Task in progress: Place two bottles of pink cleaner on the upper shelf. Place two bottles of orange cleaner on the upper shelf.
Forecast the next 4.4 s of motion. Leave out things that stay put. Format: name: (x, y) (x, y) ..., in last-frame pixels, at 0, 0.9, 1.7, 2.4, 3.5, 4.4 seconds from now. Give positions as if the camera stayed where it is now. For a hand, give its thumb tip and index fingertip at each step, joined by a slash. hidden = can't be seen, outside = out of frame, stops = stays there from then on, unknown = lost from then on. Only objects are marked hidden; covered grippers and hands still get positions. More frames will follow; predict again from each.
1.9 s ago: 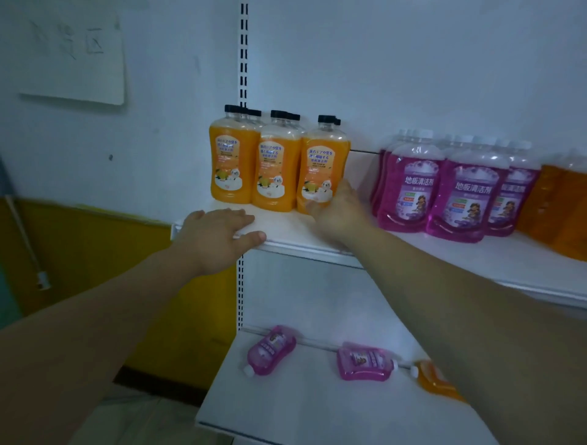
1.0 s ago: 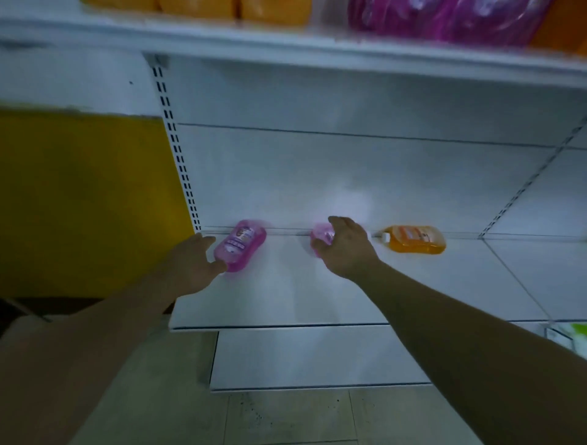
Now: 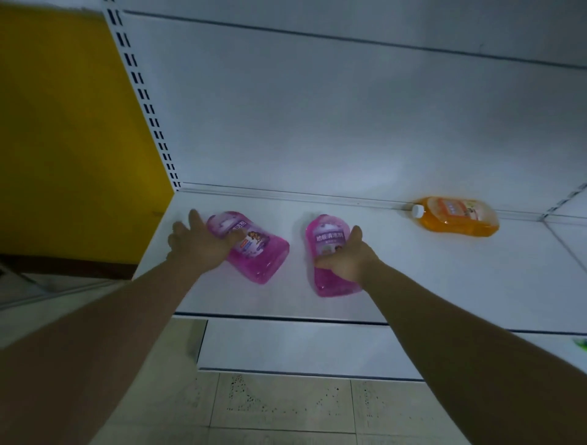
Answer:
pink floor cleaner bottle: (249, 246) (238, 273) hidden hidden hidden hidden
pink floor cleaner bottle: (332, 255) (360, 291) hidden hidden hidden outside
left hand: (241, 231)/(196, 215) (225, 245)/(235, 214) unknown
right hand: (311, 261)/(347, 234) (307, 331)/(390, 250) unknown

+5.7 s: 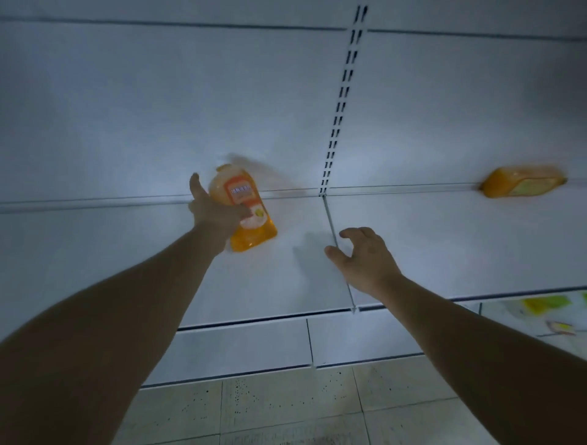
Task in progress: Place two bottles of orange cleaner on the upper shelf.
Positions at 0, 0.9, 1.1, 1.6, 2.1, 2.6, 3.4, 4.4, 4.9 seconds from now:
orange cleaner bottle with white cap: (243, 207) (449, 208) (444, 205) (452, 211) (519, 210) hidden hidden hidden hidden
orange cleaner bottle with black cap: (523, 182) (523, 182) (525, 181) (519, 190) outside hidden hidden hidden hidden
left hand: (252, 209)/(201, 176) (466, 203)/(446, 176) (459, 195)/(440, 178) (474, 200)/(447, 187) (553, 197)/(510, 173) unknown
right hand: (328, 245)/(340, 230) (550, 196)/(551, 207) (541, 168)/(535, 189) (529, 170)/(534, 188) outside unknown

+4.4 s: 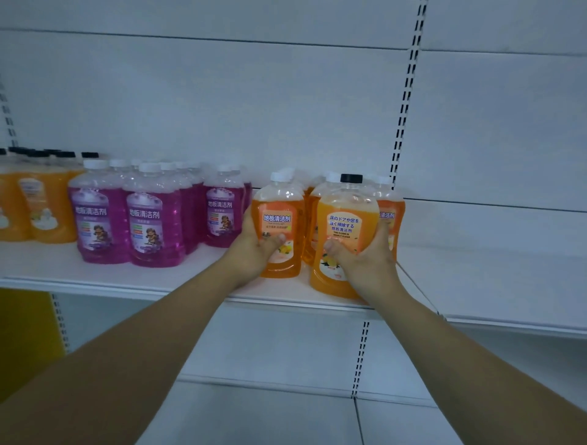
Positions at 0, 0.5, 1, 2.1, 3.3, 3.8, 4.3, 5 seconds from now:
orange cleaner bottle with white cap: (278, 227) (286, 229) (266, 233) hidden hidden hidden hidden hidden
orange cleaner bottle with black cap: (346, 239) (343, 239) (157, 225) outside outside outside outside outside
left hand: (283, 232)/(262, 202) (287, 255)/(261, 225) (156, 276)/(156, 251) outside outside outside outside outside
right hand: (327, 238)/(360, 215) (325, 239)/(351, 215) (122, 209)/(160, 193) outside outside/(24, 250) outside/(24, 248) stops

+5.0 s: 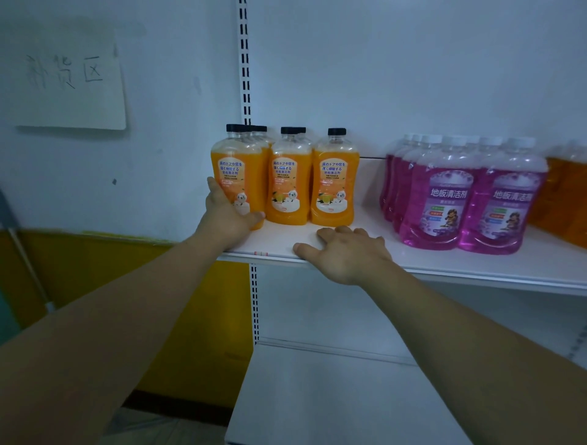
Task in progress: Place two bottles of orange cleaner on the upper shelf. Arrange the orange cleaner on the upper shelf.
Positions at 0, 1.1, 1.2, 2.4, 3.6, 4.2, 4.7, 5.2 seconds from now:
left hand: (262, 209)/(211, 174) (266, 216)/(236, 189) (251, 198)/(226, 171) (245, 159)/(227, 135) (249, 109)/(263, 124) (264, 128)/(269, 129) stops
right hand: (296, 244)/(320, 235) (314, 199)/(329, 186) (310, 180)/(328, 160) (284, 150)/(319, 125) (222, 151)/(248, 136) stops

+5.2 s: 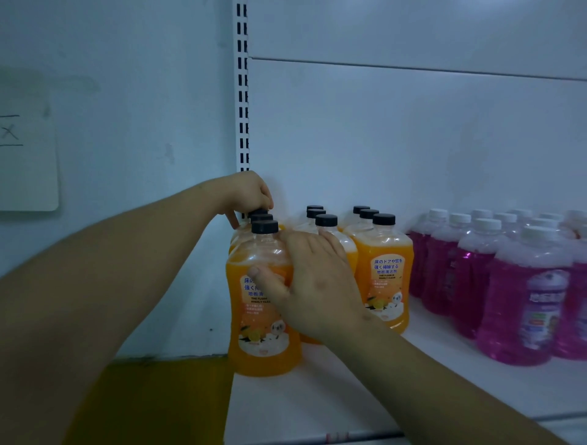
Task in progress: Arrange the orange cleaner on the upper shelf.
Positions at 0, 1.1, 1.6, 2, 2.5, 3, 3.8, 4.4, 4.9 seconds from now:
left hand: (267, 205)/(272, 210) (245, 222)/(267, 238) unknown
right hand: (250, 264)/(270, 234) (250, 265)/(269, 227) (248, 264)/(270, 226) (250, 263)/(273, 225) (280, 247)/(277, 226) (282, 251)/(278, 228) (352, 211)/(357, 199) (359, 207)/(376, 194) (360, 226)/(379, 205)

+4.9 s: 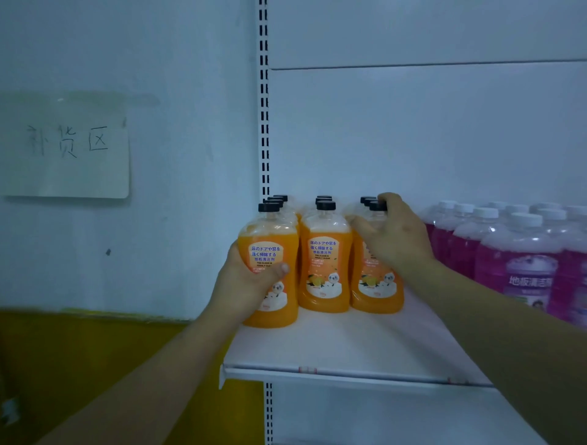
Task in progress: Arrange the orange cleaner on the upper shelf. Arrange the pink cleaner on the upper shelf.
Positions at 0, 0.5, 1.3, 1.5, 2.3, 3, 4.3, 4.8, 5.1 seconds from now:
pink floor cleaner bottle: (518, 268) (518, 268) (518, 268) (518, 268) (526, 286) (514, 281) (516, 286) stops
pink floor cleaner bottle: (573, 275) (573, 275) (573, 275) (573, 275) (573, 275) outside outside stops
left hand: (287, 258)/(257, 237) (285, 266)/(258, 244) (279, 246)/(244, 204) (324, 234)/(297, 186) (555, 309)/(501, 247) (558, 306)/(490, 256) (530, 288)/(494, 258) (540, 192)/(509, 184) (539, 199)/(521, 196)
right hand: (353, 212)/(378, 195) (357, 211)/(389, 189) (363, 212)/(390, 190) (404, 196)/(419, 169) (547, 214)/(550, 191) (570, 235)/(576, 201) (585, 258)/(579, 234) (583, 291)/outside outside/(579, 237)

